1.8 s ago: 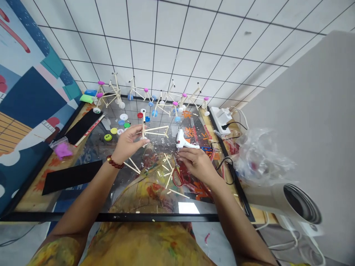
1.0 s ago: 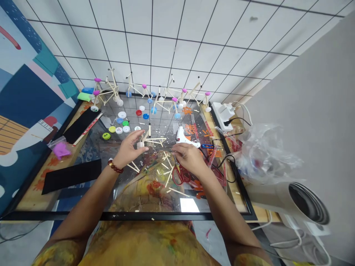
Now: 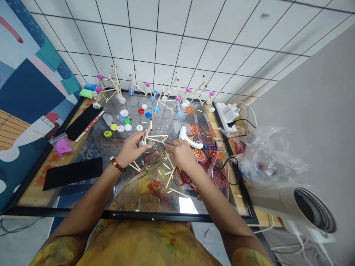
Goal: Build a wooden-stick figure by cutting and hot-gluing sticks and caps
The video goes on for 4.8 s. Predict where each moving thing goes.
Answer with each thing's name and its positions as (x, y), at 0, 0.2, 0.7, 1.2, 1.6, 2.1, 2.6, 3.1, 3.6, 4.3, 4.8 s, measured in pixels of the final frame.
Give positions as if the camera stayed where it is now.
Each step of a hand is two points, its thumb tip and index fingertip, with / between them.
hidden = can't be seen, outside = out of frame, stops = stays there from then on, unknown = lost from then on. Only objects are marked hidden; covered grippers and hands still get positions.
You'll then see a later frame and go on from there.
short wooden stick: (165, 144) (164, 144) (166, 146) (171, 148) (170, 148) (171, 149) hidden hidden hidden hidden hidden
right hand: (169, 149)/(166, 150) (167, 150)/(166, 151) (169, 149)/(167, 147) (174, 148)/(172, 146) (174, 149)/(172, 146) (174, 149)/(171, 145) (170, 145)/(168, 136) (166, 144)/(164, 135) (162, 142)/(160, 140) (170, 143)/(170, 133) (193, 148)/(188, 138)

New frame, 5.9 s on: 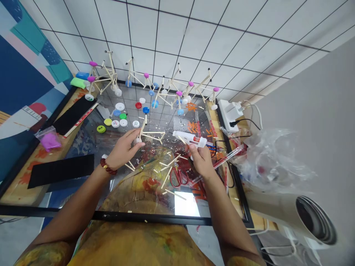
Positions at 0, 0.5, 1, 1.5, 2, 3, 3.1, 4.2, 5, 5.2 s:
wooden-stick frame with white cap: (149, 134) (149, 135) (149, 135) (153, 137) (155, 140) (155, 141) (155, 140) (148, 131) stops
white hot glue gun: (190, 139) (187, 140) (187, 140) (197, 139) (194, 141) (197, 140) (197, 140) (199, 140) (178, 143) (177, 143)
short wooden stick: (183, 141) (181, 142) (181, 141) (188, 140) (185, 143) (188, 142) (188, 142) (188, 141) (173, 145) (172, 144)
left hand: (143, 142)/(145, 129) (143, 143)/(145, 130) (143, 142)/(145, 129) (142, 144)/(149, 135) (140, 145)/(150, 144) (140, 145)/(149, 142) (141, 145)/(148, 141) (147, 142)/(143, 130) stops
right hand: (190, 144)/(187, 152) (188, 144)/(182, 147) (188, 144)/(182, 141) (196, 144)/(189, 146) (194, 147)/(188, 149) (196, 146)/(188, 145) (196, 146)/(189, 146) (196, 146)/(190, 144) (179, 147)/(175, 146) (178, 148)/(176, 146)

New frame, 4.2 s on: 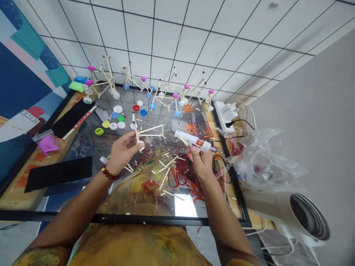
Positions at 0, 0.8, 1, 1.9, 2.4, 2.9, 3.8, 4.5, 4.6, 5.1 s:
wooden-stick frame with white cap: (145, 133) (146, 135) (145, 135) (144, 134) (145, 135) (146, 137) (146, 136) (139, 136) stops
white hot glue gun: (193, 140) (176, 144) (176, 144) (179, 144) (178, 148) (176, 149) (178, 148) (183, 159) (183, 159) (181, 161)
short wooden stick: (184, 142) (170, 146) (170, 146) (173, 146) (170, 149) (169, 149) (171, 149) (173, 162) (173, 162) (170, 163)
left hand: (145, 144)/(141, 132) (143, 144)/(141, 134) (143, 144)/(141, 134) (142, 143)/(139, 132) (143, 144)/(141, 134) (144, 146)/(144, 135) (143, 144)/(141, 133) (133, 133)/(137, 130) stops
right hand: (192, 146)/(187, 145) (176, 148)/(173, 147) (175, 149)/(174, 147) (176, 150)/(174, 148) (172, 154)/(179, 156) (169, 153)/(175, 156) (170, 152)/(173, 151) (177, 166)/(182, 167) (178, 167)/(182, 168) (173, 169)/(184, 171)

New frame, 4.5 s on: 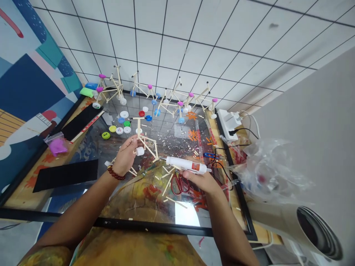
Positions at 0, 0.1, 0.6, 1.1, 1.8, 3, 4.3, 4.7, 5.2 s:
wooden-stick frame with white cap: (145, 141) (145, 141) (145, 142) (145, 142) (145, 141) (156, 158) (164, 168) stops
white hot glue gun: (187, 166) (188, 166) (185, 168) (185, 169) (186, 169) (204, 155) (189, 153) stops
short wooden stick: (177, 168) (178, 169) (174, 170) (174, 170) (175, 170) (193, 156) (179, 154) stops
left hand: (140, 139)/(143, 136) (139, 138)/(142, 135) (138, 138)/(142, 136) (139, 139)/(143, 137) (138, 137)/(142, 136) (150, 162)/(156, 156) (157, 169)/(164, 171) stops
right hand: (182, 173)/(185, 174) (182, 173)/(185, 175) (178, 176)/(188, 178) (175, 176)/(187, 178) (175, 174)/(188, 178) (197, 161)/(192, 157) (181, 162)/(176, 151) (180, 161)/(176, 152) (181, 158)/(177, 149)

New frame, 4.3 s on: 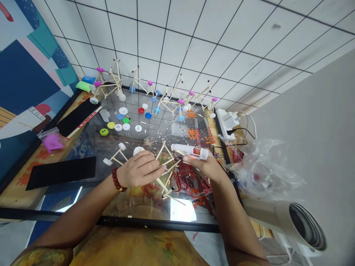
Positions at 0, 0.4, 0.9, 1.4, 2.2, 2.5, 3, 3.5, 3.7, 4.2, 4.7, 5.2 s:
wooden-stick frame with white cap: (165, 166) (165, 166) (164, 166) (164, 166) (143, 145) (143, 143) (142, 141) (162, 164) (166, 166) (166, 166) (164, 166) (146, 145)
white hot glue gun: (190, 151) (190, 151) (190, 150) (189, 149) (200, 154) (200, 155) (195, 155) (197, 152) (196, 154) (194, 154) (195, 153) (199, 154)
short wooden stick: (180, 152) (180, 152) (180, 150) (180, 151) (187, 155) (187, 155) (184, 155) (186, 152) (185, 155) (183, 155) (183, 154) (187, 154)
left hand: (158, 167)/(165, 169) (157, 167)/(165, 167) (157, 165)/(166, 169) (156, 166)/(164, 168) (147, 150)/(142, 139) (147, 148)/(139, 137) (145, 145)/(140, 136) (155, 163)/(162, 165) (158, 168)/(165, 172) (158, 168)/(164, 172) (155, 165)/(164, 169) (148, 149)/(143, 140)
right hand: (182, 160)/(177, 149) (181, 159)/(177, 150) (182, 156)/(177, 147) (182, 157)/(177, 149) (190, 161)/(184, 154) (190, 161)/(184, 154) (186, 160)/(183, 158) (189, 157)/(189, 159) (187, 160)/(188, 162) (185, 161)/(189, 165) (184, 160)/(184, 160) (189, 158)/(183, 151)

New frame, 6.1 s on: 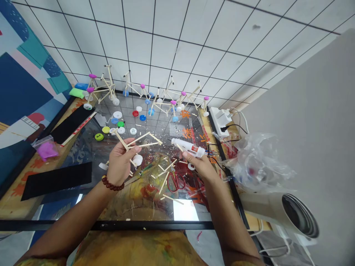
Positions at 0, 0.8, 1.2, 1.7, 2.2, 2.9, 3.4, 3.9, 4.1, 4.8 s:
wooden-stick frame with white cap: (138, 143) (137, 143) (139, 145) (148, 152) (152, 155) stops
white hot glue gun: (189, 148) (181, 137) stops
short wooden stick: (180, 148) (179, 143) (172, 152) (167, 154) (163, 156) stops
left hand: (139, 147)/(133, 141) (139, 147)/(133, 140) (141, 148)/(136, 141) (147, 154)/(149, 149) (150, 156)/(153, 151) (150, 156)/(151, 155) stops
right hand: (181, 152)/(178, 153) (181, 147)/(182, 140) (175, 153)/(174, 151) (172, 153)/(168, 152) (164, 158)/(162, 158) (162, 159)/(161, 158) (163, 159)/(163, 159) (164, 158)/(163, 158) stops

